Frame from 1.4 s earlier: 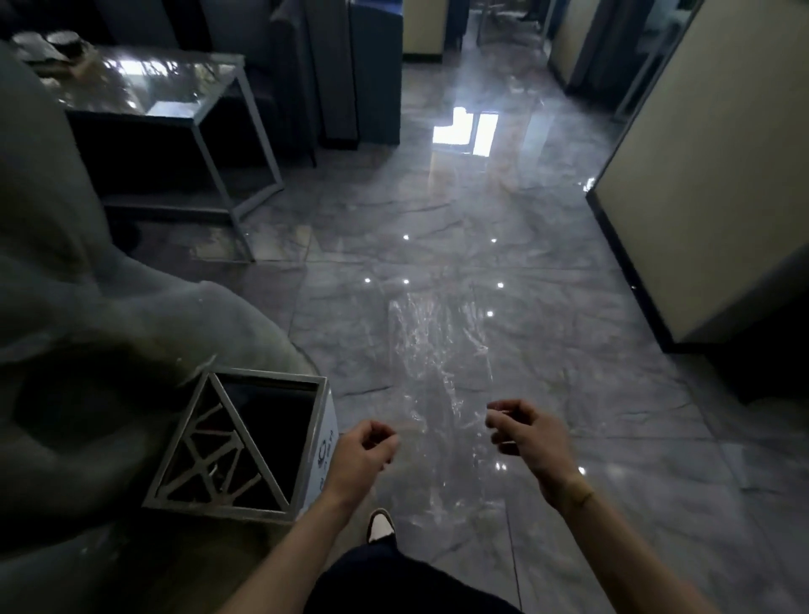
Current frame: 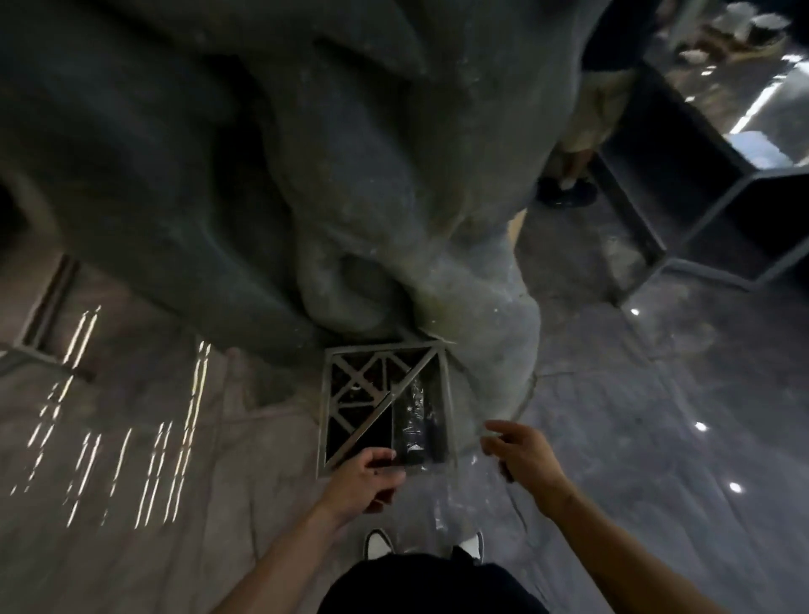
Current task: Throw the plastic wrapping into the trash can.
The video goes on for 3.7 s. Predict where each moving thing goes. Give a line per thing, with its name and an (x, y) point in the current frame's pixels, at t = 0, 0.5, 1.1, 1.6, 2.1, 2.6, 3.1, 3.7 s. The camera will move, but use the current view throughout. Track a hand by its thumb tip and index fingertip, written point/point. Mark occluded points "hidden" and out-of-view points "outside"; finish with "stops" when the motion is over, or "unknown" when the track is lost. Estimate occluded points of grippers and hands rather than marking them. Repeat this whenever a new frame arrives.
clear plastic wrapping: (437, 458) (424, 488) (397, 474) (392, 472) (411, 459) (402, 444) (407, 463) hidden
left hand: (404, 475)/(397, 457) (392, 506)/(385, 480) (363, 476)/(363, 464) (367, 476)/(370, 464) (370, 455)/(374, 456) (360, 459)/(370, 451) (363, 470)/(369, 464) (364, 486)/(367, 457)
right hand: (484, 439)/(486, 425) (472, 451)/(459, 443) (430, 460)/(423, 445) (432, 450)/(426, 449) (437, 441)/(434, 440) (435, 428)/(435, 433) (442, 444)/(442, 448) (443, 463)/(436, 461)

